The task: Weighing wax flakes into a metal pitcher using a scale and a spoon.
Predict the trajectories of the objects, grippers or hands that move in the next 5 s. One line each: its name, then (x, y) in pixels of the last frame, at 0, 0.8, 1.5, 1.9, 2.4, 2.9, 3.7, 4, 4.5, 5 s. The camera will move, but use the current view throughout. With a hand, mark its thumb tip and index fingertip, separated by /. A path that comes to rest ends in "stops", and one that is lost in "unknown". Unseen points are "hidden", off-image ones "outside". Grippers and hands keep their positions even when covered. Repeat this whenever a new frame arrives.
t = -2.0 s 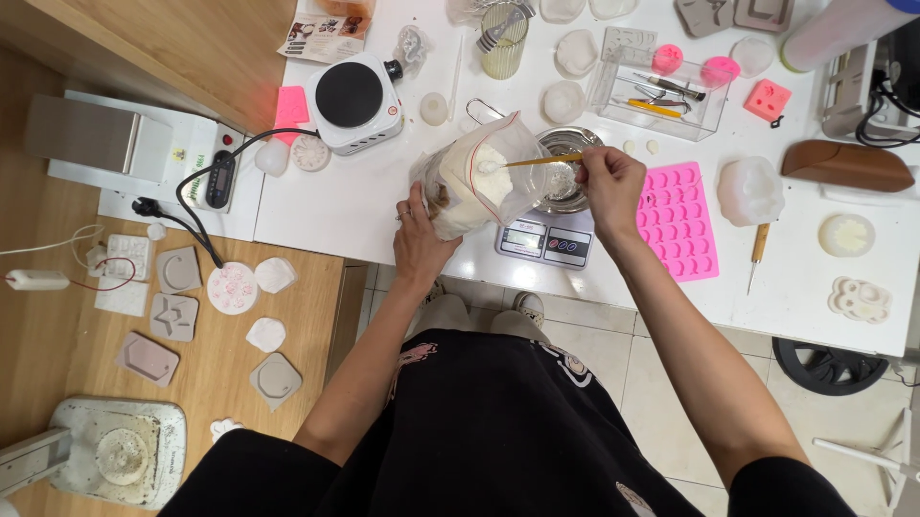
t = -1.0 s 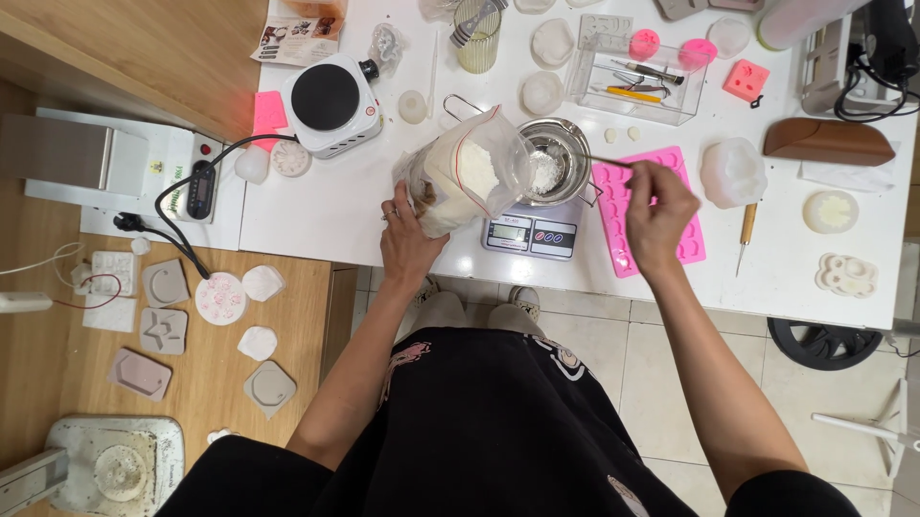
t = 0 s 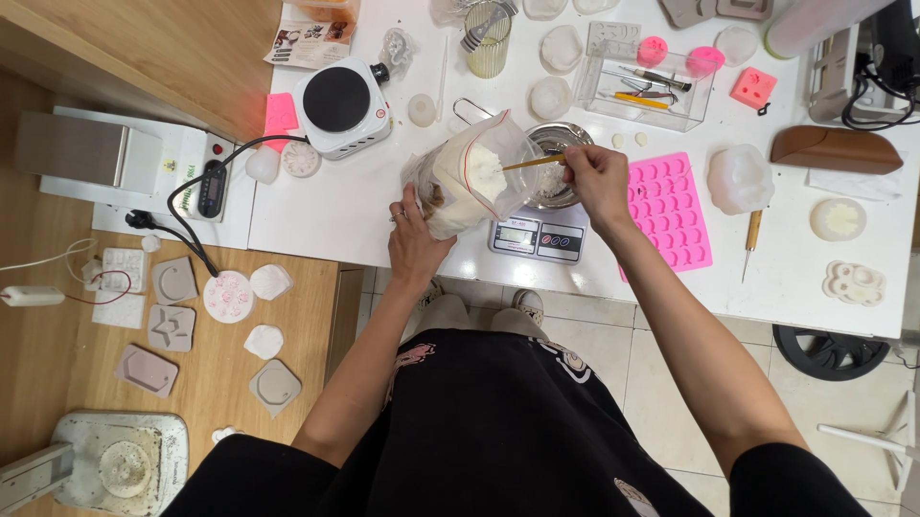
clear zip bag of wax flakes: (469, 177) (472, 176) (480, 168) (476, 153) (488, 171) (479, 167) (483, 157) (478, 150) stops
long gold spoon: (532, 162) (614, 149) (605, 176) (603, 175) (644, 161) (538, 137) (592, 106) (648, 104) (649, 123) (521, 139)
left hand: (451, 233)/(411, 184) (451, 235)/(409, 184) (461, 227)/(421, 178) (459, 217)/(419, 169) (466, 233)/(426, 187) (465, 226)/(422, 175) (463, 220)/(421, 170) stops
right hand: (571, 152)/(559, 163) (663, 151)/(649, 156) (621, 183)/(615, 175) (619, 183)/(614, 175) (687, 169)/(673, 167) (575, 122)/(564, 137) (645, 83)/(634, 98) (711, 90)/(698, 101) (699, 125)/(682, 126) (554, 118)/(545, 132)

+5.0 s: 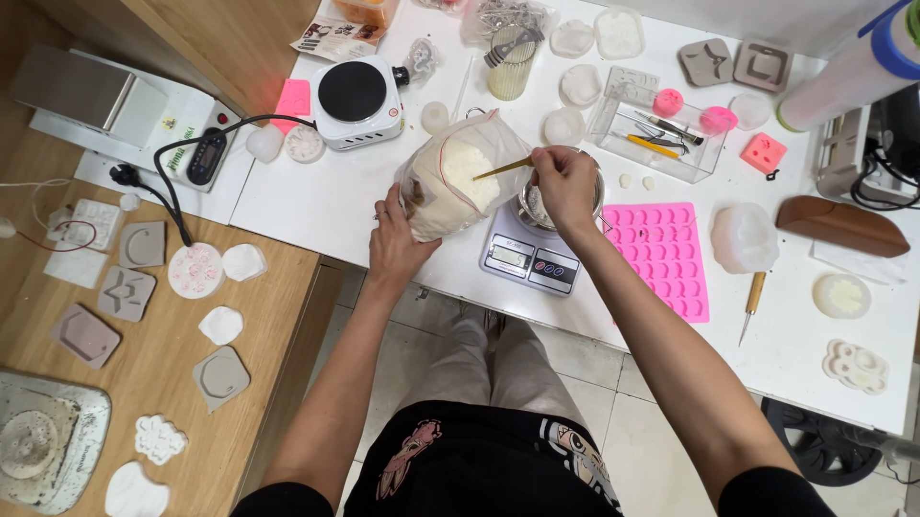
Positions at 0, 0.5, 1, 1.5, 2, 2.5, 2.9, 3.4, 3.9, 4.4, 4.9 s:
long gold spoon: (505, 168) (511, 162) (608, 125) (595, 197) (516, 160) (509, 158) (534, 144) (605, 173) (609, 151) (504, 158) (517, 147)
right hand: (539, 153)/(528, 164) (562, 144)/(550, 158) (678, 111)/(662, 129) (623, 202)/(615, 199) (550, 148)/(540, 156) (554, 144)/(542, 159) (586, 128)/(575, 140) (643, 176)/(633, 175) (665, 147)/(650, 155) (541, 145)/(529, 162) (569, 131)/(558, 145)

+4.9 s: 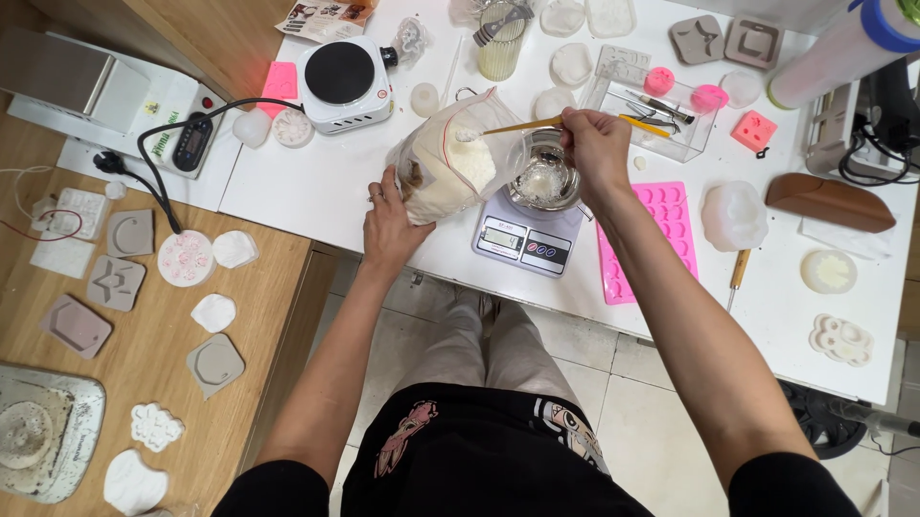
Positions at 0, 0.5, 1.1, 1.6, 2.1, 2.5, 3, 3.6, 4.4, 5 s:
long gold spoon: (515, 128) (618, 127) (577, 121) (496, 145) (517, 132) (608, 116) (610, 145) (497, 146) (546, 117) (586, 161)
right hand: (568, 110)/(557, 125) (675, 120)/(661, 129) (633, 114)/(616, 120) (532, 131)/(520, 145) (568, 115)/(555, 127) (670, 107)/(653, 121) (655, 150)/(640, 150) (531, 133)/(521, 145) (604, 104)/(591, 117) (624, 167)/(614, 166)

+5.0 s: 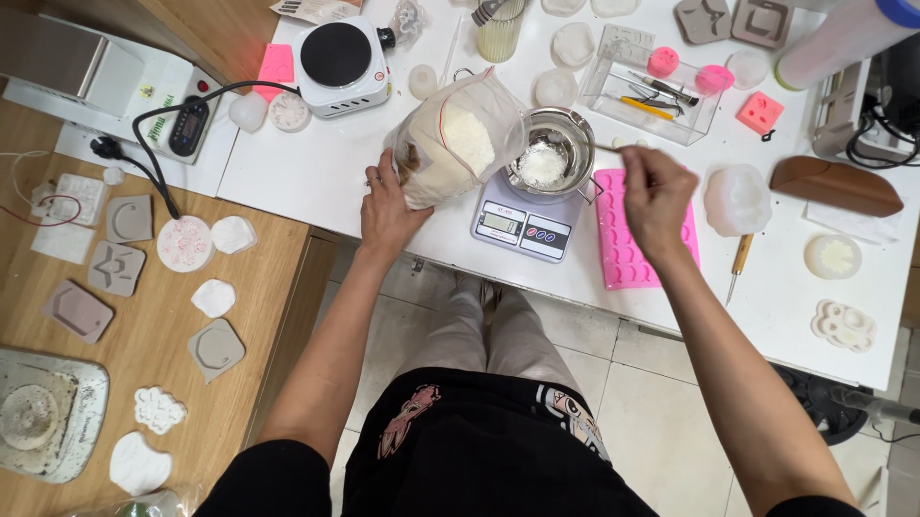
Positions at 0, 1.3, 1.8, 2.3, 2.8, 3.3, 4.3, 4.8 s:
long gold spoon: (589, 145) (541, 107) (581, 153) (526, 116) (506, 123) (549, 100) (514, 134) (507, 127)
right hand: (628, 151)/(618, 149) (598, 89)/(586, 104) (615, 157)/(607, 156) (566, 104)/(556, 113) (549, 108)/(536, 122) (603, 83)/(590, 97) (552, 114)/(541, 126) (553, 112)/(539, 124)

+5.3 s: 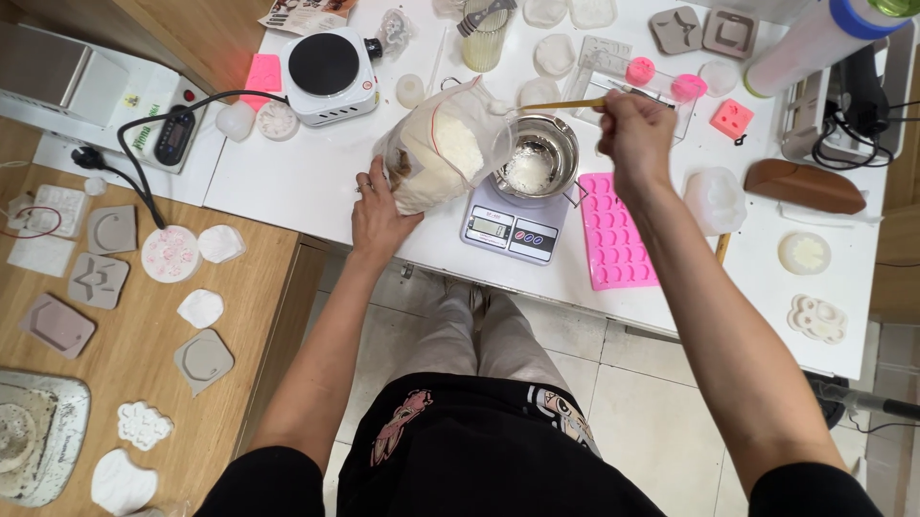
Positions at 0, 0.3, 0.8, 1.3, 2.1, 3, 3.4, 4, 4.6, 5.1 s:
long gold spoon: (553, 105) (576, 150) (523, 132) (496, 134) (601, 105) (491, 133) (487, 132) (549, 107) (601, 128) (495, 144)
right hand: (615, 92)/(598, 105) (610, 149)/(598, 151) (562, 118)/(551, 130) (538, 121)/(525, 134) (661, 99)/(647, 114) (521, 120)/(513, 130) (530, 118)/(516, 130) (605, 92)/(596, 106) (650, 132)/(632, 133) (530, 131)/(519, 146)

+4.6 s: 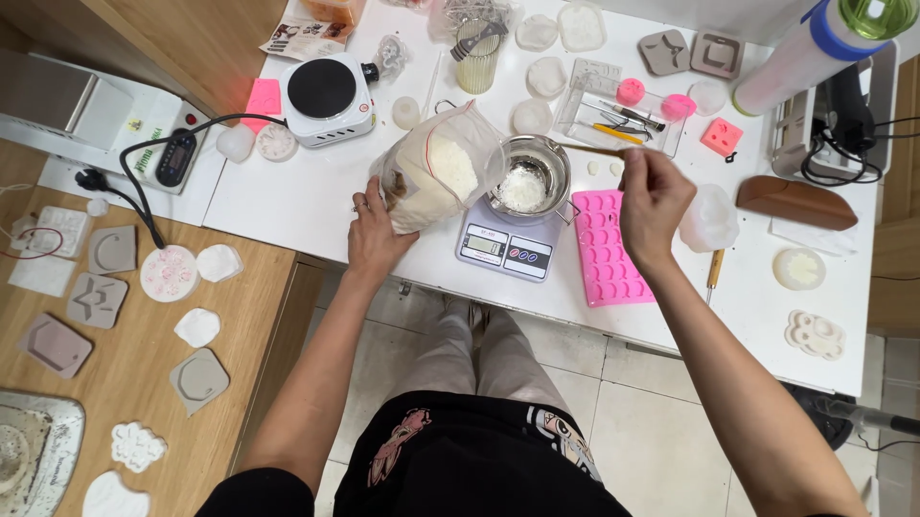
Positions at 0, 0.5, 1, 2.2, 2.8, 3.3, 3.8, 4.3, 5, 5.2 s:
clear zip bag of wax flakes: (438, 168) (434, 168) (435, 166) (436, 166) (432, 165) (427, 165) (372, 160) stops
long gold spoon: (589, 148) (489, 164) (500, 149) (575, 131) (473, 152) (467, 154) (409, 143) stops
left hand: (412, 232)/(375, 178) (411, 233)/(374, 180) (412, 232)/(374, 178) (412, 231)/(372, 178) (409, 230)/(370, 178) (406, 228)/(367, 177) (398, 228)/(346, 200) stops
right hand: (635, 152)/(618, 153) (521, 152)/(511, 165) (547, 133)/(536, 144) (633, 125)/(616, 135) (508, 138)/(497, 148) (486, 157)/(487, 138) (581, 207)/(591, 200) (561, 222)/(554, 211) (558, 227)/(557, 218) (555, 228)/(551, 219)

